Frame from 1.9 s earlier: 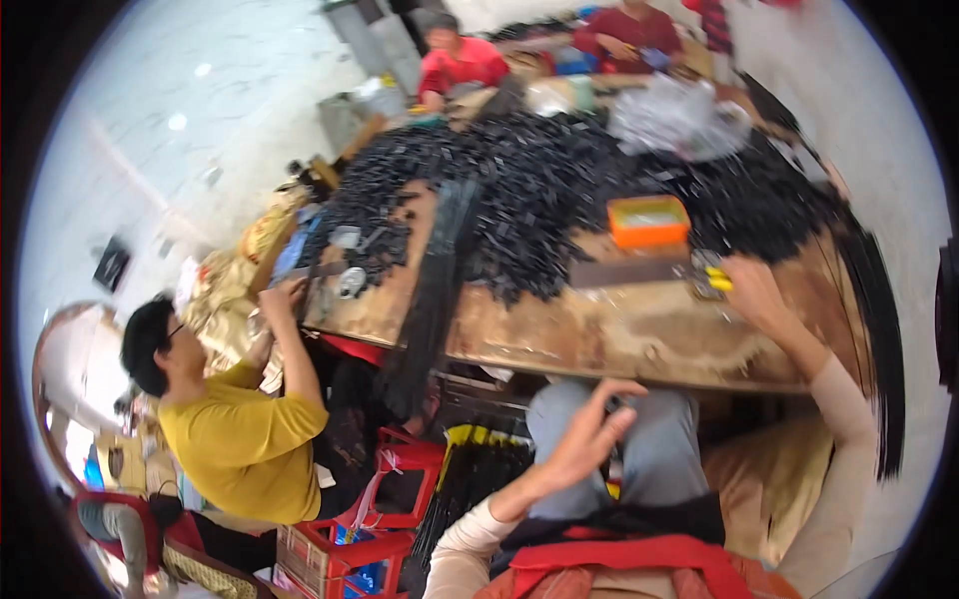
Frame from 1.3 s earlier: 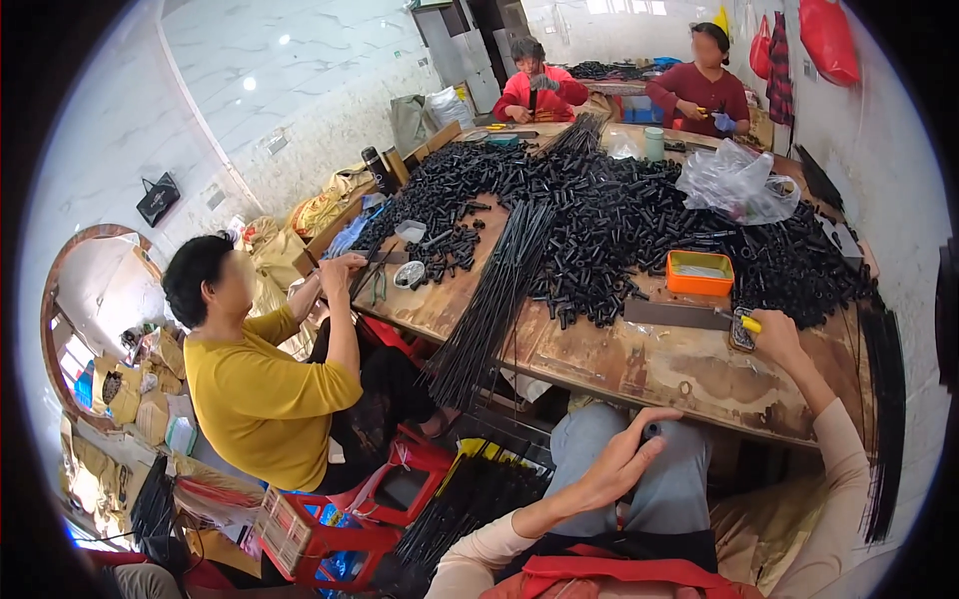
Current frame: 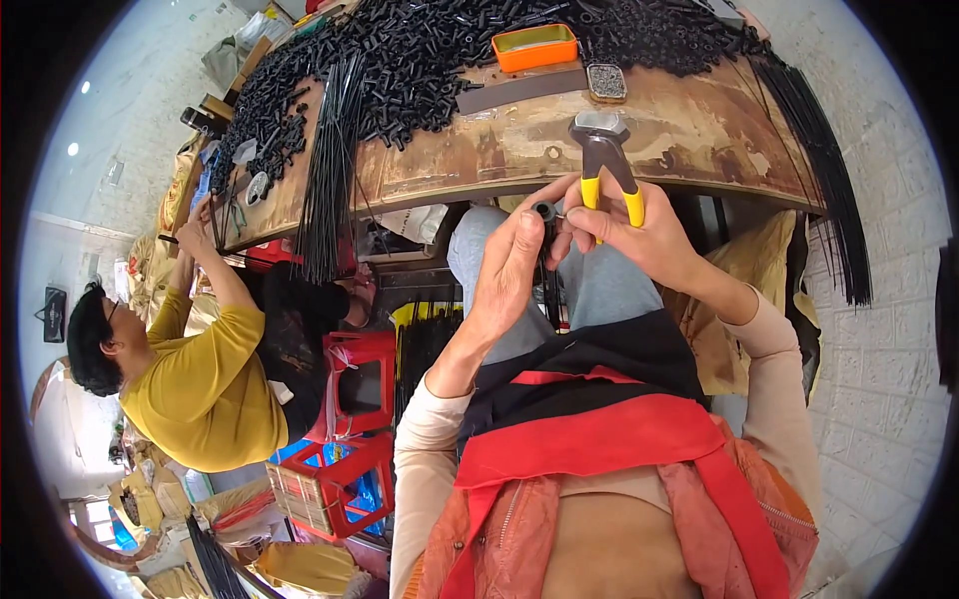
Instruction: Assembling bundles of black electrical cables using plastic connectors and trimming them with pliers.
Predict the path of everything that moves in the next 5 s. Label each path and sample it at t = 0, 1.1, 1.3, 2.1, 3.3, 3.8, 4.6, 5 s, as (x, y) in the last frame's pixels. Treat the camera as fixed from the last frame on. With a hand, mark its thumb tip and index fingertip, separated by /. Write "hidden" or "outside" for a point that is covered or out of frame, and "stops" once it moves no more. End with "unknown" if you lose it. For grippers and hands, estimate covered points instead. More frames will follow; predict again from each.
yellow-handled pliers: (605, 159) (577, 191) (588, 224) (607, 269) (709, 119) (705, 119) (724, 142) (724, 142)
black rod bundle with fitted connector: (548, 240) (505, 217) (526, 211) (537, 253) hidden (415, 381) hidden hidden
left hand: (528, 209)/(571, 184) (474, 183)/(524, 158) (509, 193)/(551, 205) (508, 227)/(569, 219) (397, 228)/(398, 210) (425, 360)/(408, 346) (578, 306)/(591, 298) (587, 300)/(602, 292)
right hand: (576, 220)/(572, 213) (588, 217)/(596, 219) (610, 252)/(601, 237) (615, 284)/(642, 327) (720, 128)/(726, 114) (724, 130)/(723, 111) (804, 175)/(804, 167) (802, 164)/(806, 163)

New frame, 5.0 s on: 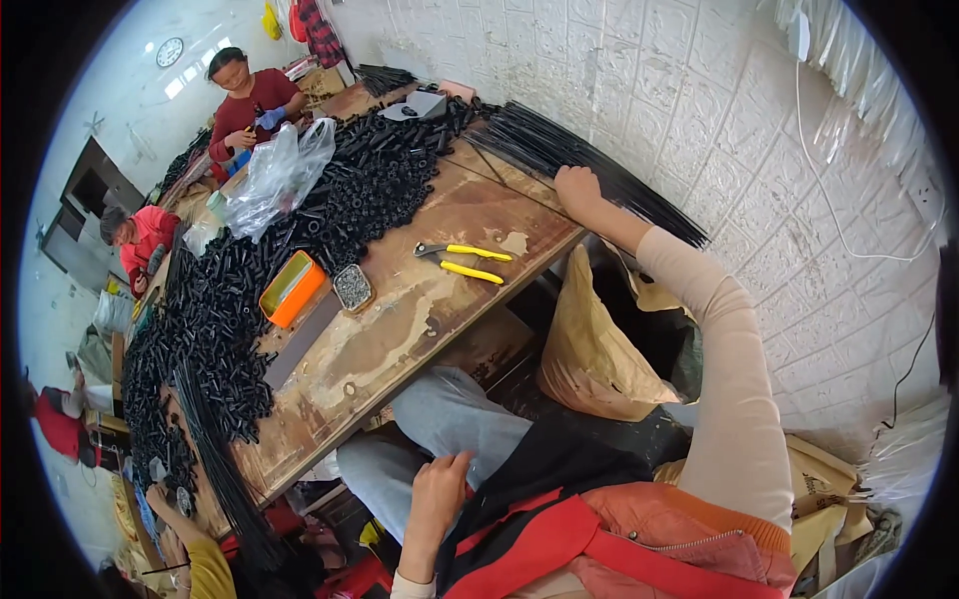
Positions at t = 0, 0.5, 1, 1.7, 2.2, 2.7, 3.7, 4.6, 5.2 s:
bundle of thin black rods: hidden (587, 174) (611, 151) (475, 65) (229, 423) (276, 481) (307, 452) (287, 460) (333, 421)
left hand: (462, 472)/(469, 457) (468, 473)/(471, 460) (476, 484)/(469, 470) (455, 472)/(456, 454) (235, 438)/(263, 416) (279, 505)/(315, 462) (311, 481)/(320, 448) (288, 470)/(314, 436) (281, 389)/(319, 368)
right hand: (565, 185)/(569, 181) (567, 174)/(576, 179) (583, 138)/(590, 135) (444, 55)/(454, 64) (180, 353)/(195, 362) (130, 374)/(155, 394) (447, 131)/(439, 123) (210, 405)/(211, 424) (380, 480)/(374, 480)

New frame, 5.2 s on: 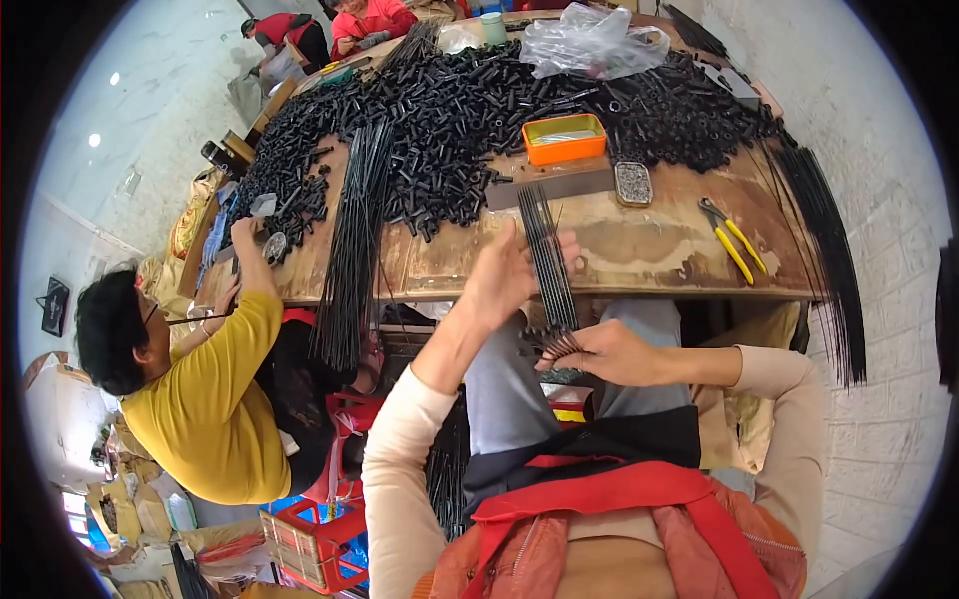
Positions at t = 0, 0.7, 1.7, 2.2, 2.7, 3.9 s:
bundle of thin black rods: (550, 277) (547, 231) (543, 229) (543, 220) (537, 229) (550, 242)
thin silver wire: hidden hidden hidden hidden (534, 194) (542, 212)
left hand: (511, 211)/(560, 221) (549, 269)/(555, 248) (562, 284)/(574, 258) (574, 282)/(579, 238) (533, 225)/(534, 199) (536, 228)/(541, 207)
right hand: (559, 361)/(548, 356) (554, 297)/(540, 280) (553, 190)/(546, 182) (568, 139)/(562, 139) (582, 198)/(546, 180) (586, 238)/(552, 206)

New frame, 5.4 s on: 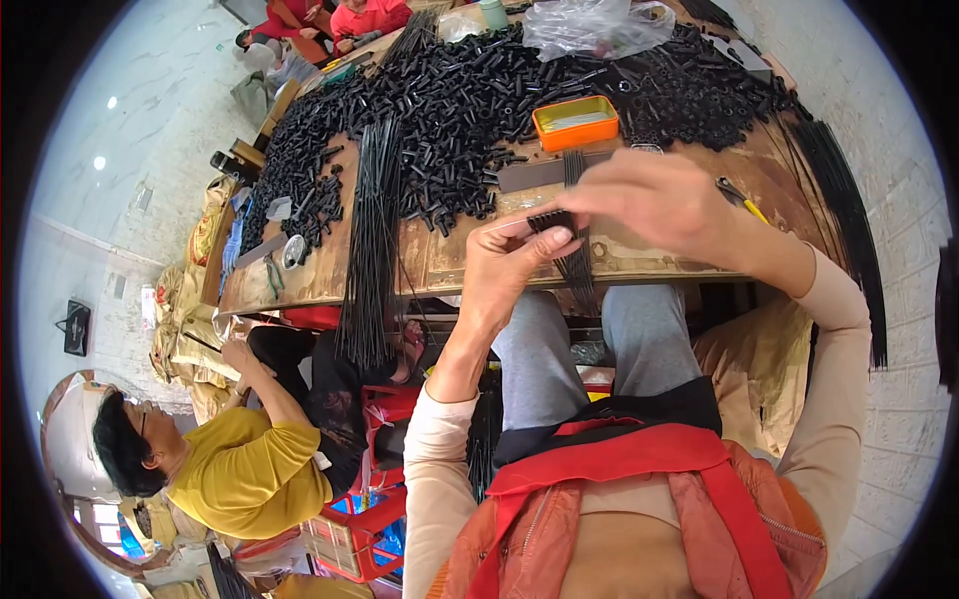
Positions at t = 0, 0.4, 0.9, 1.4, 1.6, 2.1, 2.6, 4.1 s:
bundle of thin black rods: (574, 240) (573, 218) (572, 219) hidden hidden hidden hidden (567, 225)
thin silver wire: (545, 216) (538, 256) (553, 302) hidden hidden hidden hidden (569, 306)
thin silver wire: hidden hidden (565, 117) (570, 154) (565, 155) (565, 154) (564, 155) (551, 123)
left hand: (563, 235)/(567, 206) (586, 300)/(590, 245) (591, 299)/(607, 242) unknown
right hand: (612, 203)/(578, 185) (595, 132)/(589, 127) (576, 116)/(576, 115) (598, 162)/(581, 155) (593, 164)/(576, 156) (592, 165)/(577, 157) (591, 165)/(577, 158) (562, 124)/(560, 120)

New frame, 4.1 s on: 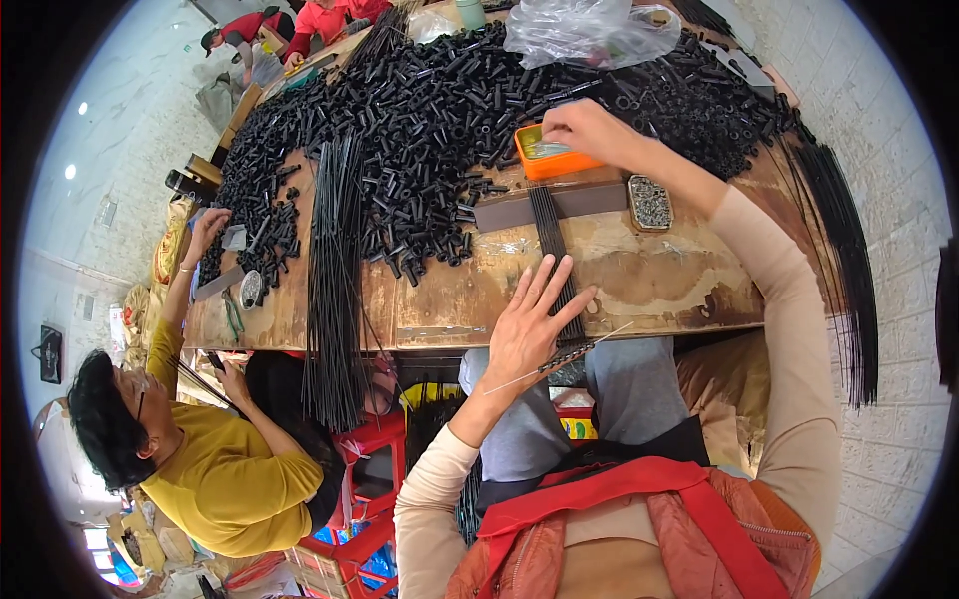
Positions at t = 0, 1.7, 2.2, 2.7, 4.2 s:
bundle of thin black rods: (556, 270) (571, 321) (571, 321) (581, 252) (594, 338)
thin silver wire: (557, 361) (575, 476) (574, 454) hidden hidden
thin silver wire: (539, 144) (535, 197) (547, 197) hidden hidden
left hand: (579, 345)/(592, 287) (563, 342)/(602, 301) (557, 345)/(603, 301) (565, 234)/(566, 230) (592, 440)/(582, 428)
right hand: (552, 146)/(550, 141) (559, 189)/(556, 186) (580, 189)/(565, 175) (578, 350)/(570, 352) (591, 378)/(581, 401)

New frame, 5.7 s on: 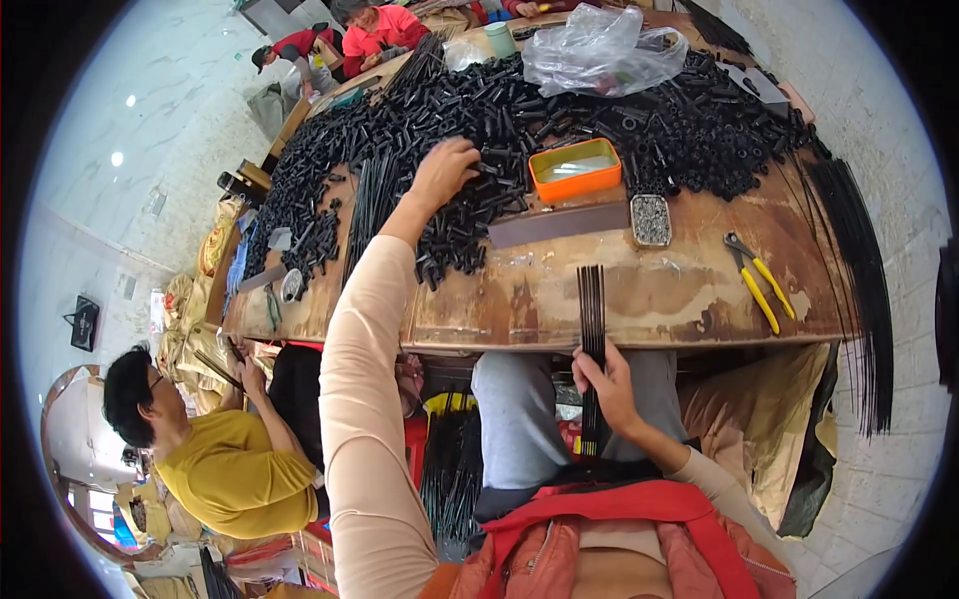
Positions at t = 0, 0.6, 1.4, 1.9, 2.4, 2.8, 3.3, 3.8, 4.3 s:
bundle of thin black rods: (592, 352) (594, 354) (579, 490) (574, 490) (575, 491) (577, 493) (575, 494) (576, 469) (581, 461)
thin silver wire: hidden hidden (547, 409) (551, 408) (555, 409) (558, 411) (560, 412) (565, 400) (570, 388)
thin silver wire: hidden hidden (552, 398) (550, 399) (555, 400) (559, 400) (561, 402) (566, 390) (570, 378)
black plastic connectors: hidden (524, 181) (465, 384) (498, 383) (503, 408) (506, 406) (510, 410) (511, 406) (516, 395)
left hand: (479, 172)/(482, 156) (522, 194)/(523, 186) (484, 373)/(490, 371) (504, 378)/(509, 373) (514, 407)/(519, 400) (518, 407)/(520, 402) (522, 414)/(523, 407) (524, 405)/(530, 395) (520, 391)/(542, 382)
right hand: (580, 360)/(577, 360) (581, 362)/(578, 360) (557, 447)/(554, 443) (552, 453)/(550, 449) (557, 452)/(555, 450) (557, 455)/(555, 452) (554, 457)/(553, 455) (556, 452)/(552, 445) (561, 437)/(559, 431)

